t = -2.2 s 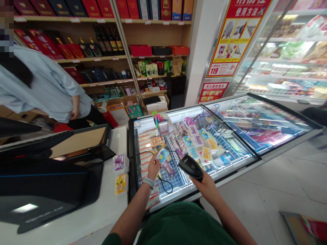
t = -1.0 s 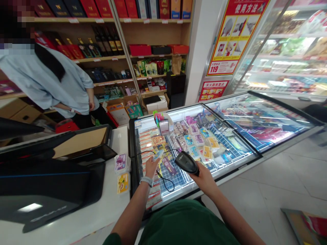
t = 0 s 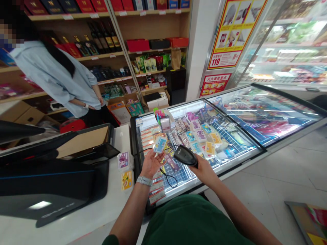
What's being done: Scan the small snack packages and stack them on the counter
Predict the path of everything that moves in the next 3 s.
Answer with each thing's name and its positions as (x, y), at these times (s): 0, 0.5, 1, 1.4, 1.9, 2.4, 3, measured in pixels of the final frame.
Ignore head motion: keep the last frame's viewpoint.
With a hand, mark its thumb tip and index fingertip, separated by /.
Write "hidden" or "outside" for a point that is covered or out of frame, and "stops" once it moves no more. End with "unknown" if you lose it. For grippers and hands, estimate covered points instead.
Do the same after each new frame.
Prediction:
black handheld barcode scanner: (185, 156) (185, 156) (184, 157) (183, 158) (181, 160) stops
small clear box with blue label: (160, 144) (160, 144) (159, 144) (156, 148) (134, 173) (125, 180) (125, 180)
left hand: (154, 150)/(159, 150) (153, 150)/(159, 150) (153, 150)/(158, 151) (151, 154)/(155, 153) (137, 182)/(131, 176) (128, 188)/(121, 188) (130, 187)/(120, 188)

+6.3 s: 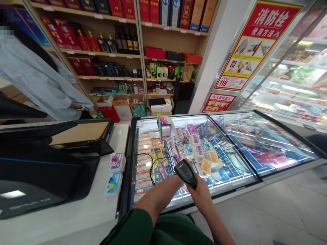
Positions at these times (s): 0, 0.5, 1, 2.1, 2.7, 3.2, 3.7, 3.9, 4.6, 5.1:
small clear box with blue label: hidden hidden (178, 161) (166, 160) (163, 160) (162, 158) (161, 155) stops

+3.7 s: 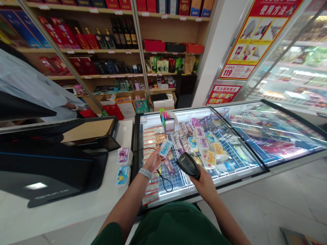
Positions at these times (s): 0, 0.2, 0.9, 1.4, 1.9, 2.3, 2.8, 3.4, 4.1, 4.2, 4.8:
black handheld barcode scanner: (188, 165) (186, 165) (186, 165) (186, 166) (185, 166) stops
small clear box with blue label: (166, 148) (166, 148) (166, 148) (166, 148) (165, 150) (147, 159) (123, 175) stops
left hand: (159, 146)/(167, 148) (159, 146)/(167, 147) (160, 146)/(168, 147) (160, 146)/(168, 147) (163, 150)/(166, 149) (152, 163)/(144, 153) (127, 177)/(116, 170) (127, 177)/(115, 171) (128, 176)/(115, 170) (128, 176)/(114, 170) (135, 172)/(125, 165)

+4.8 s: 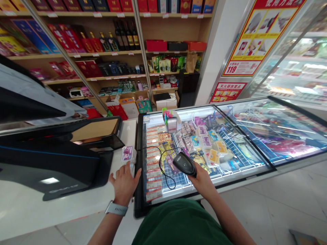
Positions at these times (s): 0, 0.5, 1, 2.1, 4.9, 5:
black handheld barcode scanner: (184, 164) (186, 164) (188, 163) (194, 161) stops
small clear box with blue label: (195, 141) (195, 141) (195, 141) (195, 141) hidden (178, 150)
left hand: (138, 169)/(129, 162) (155, 164)/(154, 159) (171, 162)/(171, 153) (193, 153)/(196, 146) unknown
right hand: (191, 174)/(188, 164) (192, 174)/(189, 165) (193, 173)/(191, 165) (199, 172)/(197, 165) stops

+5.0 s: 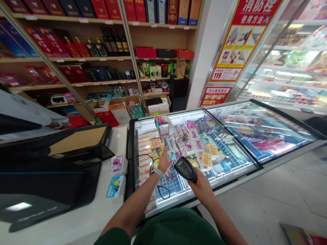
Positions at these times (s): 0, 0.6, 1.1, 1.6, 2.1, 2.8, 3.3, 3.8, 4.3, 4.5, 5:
black handheld barcode scanner: (185, 169) (186, 169) (185, 170) (184, 170) (184, 170) (184, 170) (178, 168) stops
small clear box with blue label: (171, 156) (164, 158) (161, 158) (160, 158) (158, 156) (155, 155) stops
left hand: (173, 160)/(171, 150) (165, 163)/(159, 155) (163, 163)/(157, 157) (160, 162)/(156, 156) (153, 158)/(158, 160) (150, 154)/(158, 159) stops
right hand: (191, 179)/(188, 173) (191, 180)/(188, 172) (190, 181)/(188, 174) (189, 179)/(188, 174) (189, 180)/(188, 174) (189, 179)/(187, 174) (184, 176)/(183, 171) stops

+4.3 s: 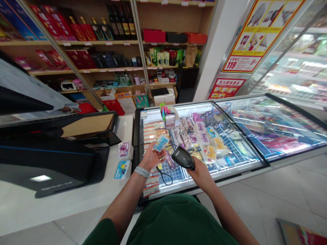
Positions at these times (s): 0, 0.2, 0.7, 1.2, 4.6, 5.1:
black handheld barcode scanner: (183, 159) (183, 158) (183, 158) (184, 158) (176, 159) (175, 159)
small clear box with blue label: (161, 143) (161, 143) (160, 143) (152, 146) (147, 153) (147, 153)
left hand: (156, 143)/(162, 148) (155, 143)/(162, 148) (155, 143)/(162, 148) (152, 152)/(150, 153) unknown
right hand: (189, 167)/(187, 161) (189, 167)/(187, 161) (189, 167)/(187, 161) (190, 167)/(188, 161) (186, 170)/(181, 161) (183, 169)/(179, 159)

